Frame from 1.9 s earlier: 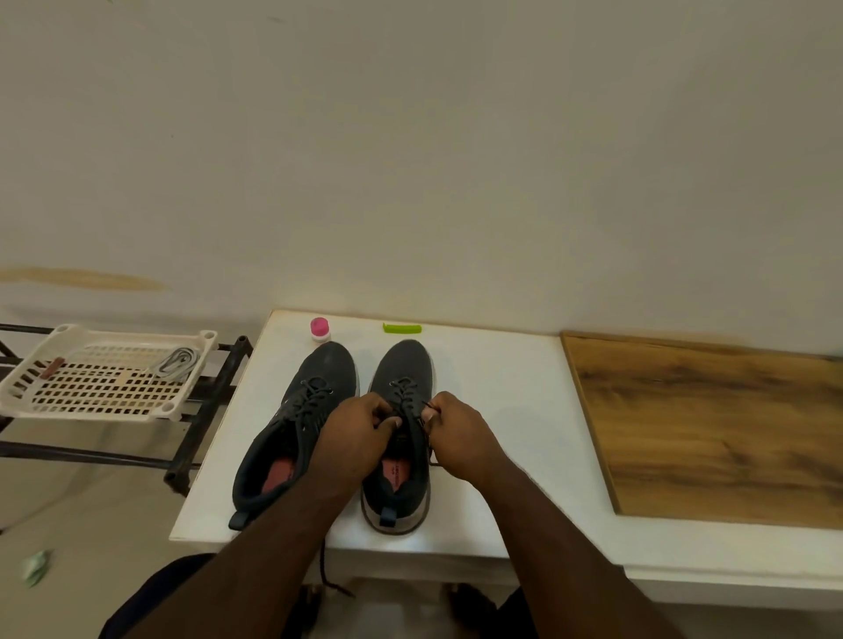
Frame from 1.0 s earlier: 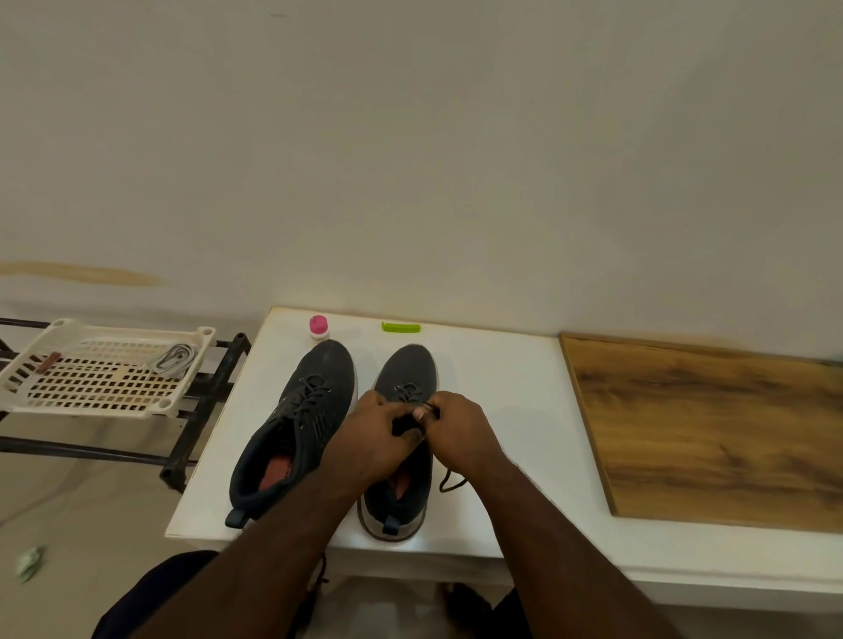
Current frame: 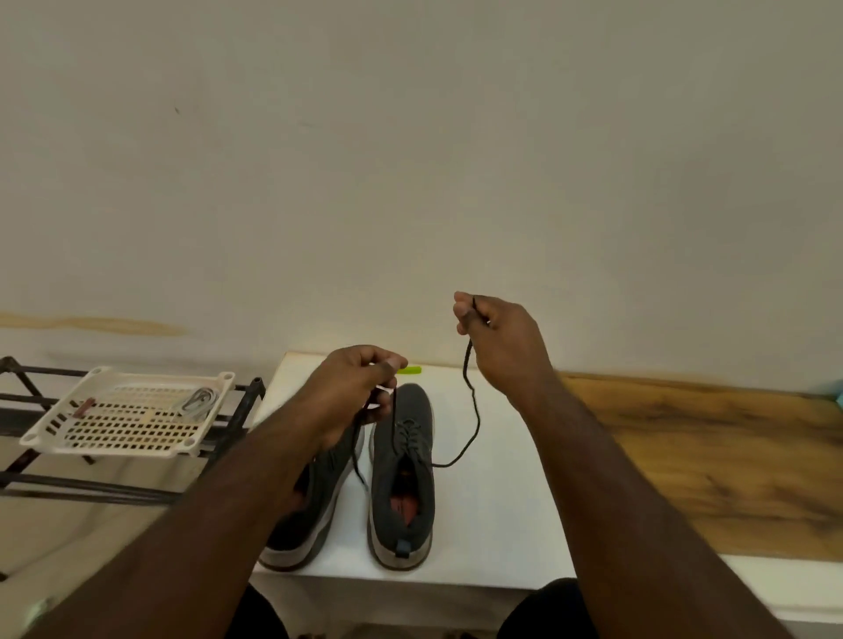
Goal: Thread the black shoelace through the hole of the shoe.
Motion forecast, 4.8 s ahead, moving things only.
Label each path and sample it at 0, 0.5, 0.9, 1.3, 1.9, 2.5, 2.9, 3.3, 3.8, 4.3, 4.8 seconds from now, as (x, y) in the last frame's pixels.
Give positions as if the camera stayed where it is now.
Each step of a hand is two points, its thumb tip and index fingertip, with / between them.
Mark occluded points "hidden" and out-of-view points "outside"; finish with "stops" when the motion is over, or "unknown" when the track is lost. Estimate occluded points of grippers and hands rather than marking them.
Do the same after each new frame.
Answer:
black shoelace: (472, 408) (434, 354) (436, 334) (439, 326) (437, 322) (427, 347) (423, 358) (405, 419) (409, 415) (407, 427) (422, 432)
left hand: (392, 368)/(403, 371) (395, 289)/(415, 284) (415, 232)/(427, 222) (438, 219)/(445, 210) (450, 218)/(458, 226) (403, 333)/(423, 325) (415, 392)/(416, 392) (412, 394)/(406, 396) (408, 417)/(399, 406) (400, 419)/(392, 416) (359, 439)/(362, 439)
right hand: (462, 303)/(455, 315) (446, 221)/(445, 226) (460, 226)/(455, 200) (459, 210)/(464, 196) (465, 214)/(468, 190) (424, 327)/(414, 334) (428, 322)/(425, 319) (430, 397)/(438, 345) (421, 423)/(412, 405) (436, 426)/(427, 420) (491, 411)/(487, 413)

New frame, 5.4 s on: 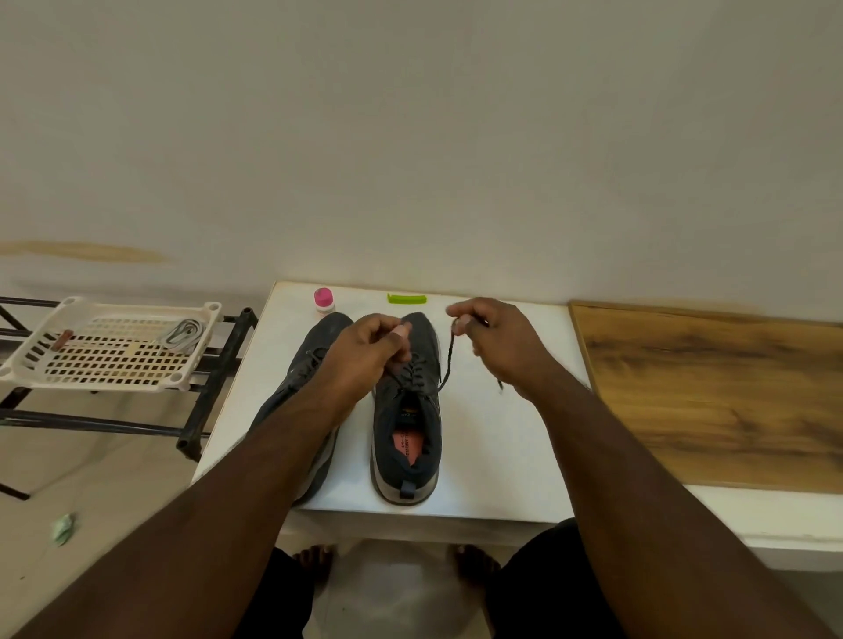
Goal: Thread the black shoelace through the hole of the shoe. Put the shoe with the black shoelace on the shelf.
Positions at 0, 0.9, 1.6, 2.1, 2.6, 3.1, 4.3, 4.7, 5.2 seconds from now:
dark gray sneaker: (406, 411) (406, 411) (406, 411) (407, 435) (401, 430) (394, 425) (397, 414) (398, 410) (401, 405)
dark gray sneaker: (296, 382) (296, 382) (296, 382) (296, 382) (296, 382) (296, 382) (296, 382) (296, 382) (276, 414)
black shoelace: (439, 382) (419, 310) (431, 368) (415, 376) (412, 375) (406, 376) (405, 368) stops
left hand: (398, 328)/(403, 330) (389, 286)/(404, 303) (416, 359)/(436, 361) (422, 385)/(417, 368) (407, 387)/(418, 370) (392, 389)/(408, 382) (388, 426)/(387, 401) (394, 422)/(388, 398) (278, 377)/(280, 352)
right hand: (470, 318)/(454, 316) (463, 325)/(445, 349) (441, 361)/(429, 390) (428, 372)/(430, 382) (413, 389)/(423, 396) (403, 420)/(398, 401) (400, 410)/(407, 390) (412, 399)/(423, 369) (410, 404)/(430, 378)

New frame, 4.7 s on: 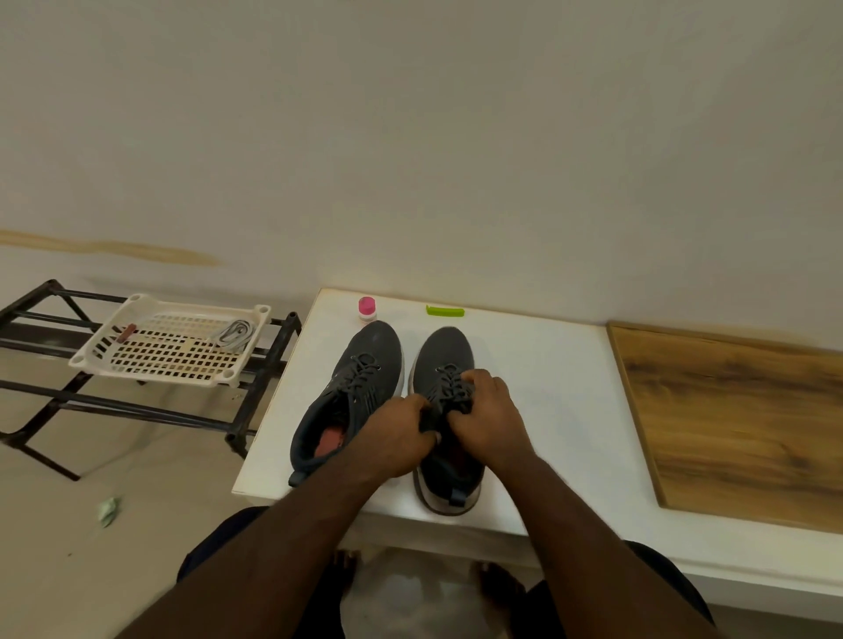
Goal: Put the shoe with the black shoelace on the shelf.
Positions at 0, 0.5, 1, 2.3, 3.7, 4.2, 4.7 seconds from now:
dark gray sneaker: (441, 419) (441, 415) (437, 393) (497, 411) (89, 495) (165, 500) (228, 429)
dark gray sneaker: (349, 399) (351, 412) (352, 409) (431, 411) outside (90, 523) (167, 426)
black shoelace: (449, 383) (449, 383) (449, 383) (449, 383) (58, 458) (142, 473) hidden
left hand: (434, 431)/(428, 407) (327, 380)/(329, 356) (344, 446)/(323, 405) (412, 438)/(402, 446) outside (41, 584)/(16, 588) (125, 457)/(121, 451)
right hand: (452, 410)/(463, 381) (449, 415)/(469, 391) (360, 428)/(376, 416) (517, 437)/(519, 411) (22, 546)/(94, 474) (126, 538)/(163, 489) (193, 458)/(198, 460)

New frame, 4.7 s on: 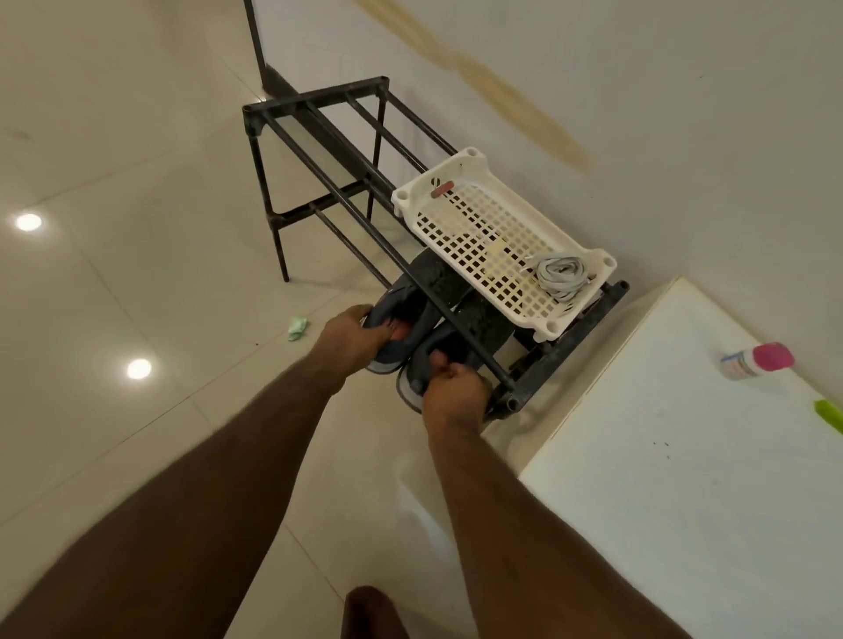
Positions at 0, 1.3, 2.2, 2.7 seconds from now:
dark gray sneaker: (454, 349) (489, 331) (491, 361) (491, 361)
dark gray sneaker: (411, 308) (448, 303) (442, 327) (442, 327)
small bottle with pink cap: (756, 361) (756, 361) (768, 361) (522, 220)
lime green plastic clip: (830, 415) (830, 415) (822, 408) (553, 266)
left hand: (389, 332)/(383, 319) (485, 323)/(493, 314) (784, 379)/(765, 356) (532, 236)/(523, 217)
right hand: (435, 373)/(432, 373) (504, 363)/(495, 361) outside (589, 289)/(572, 268)

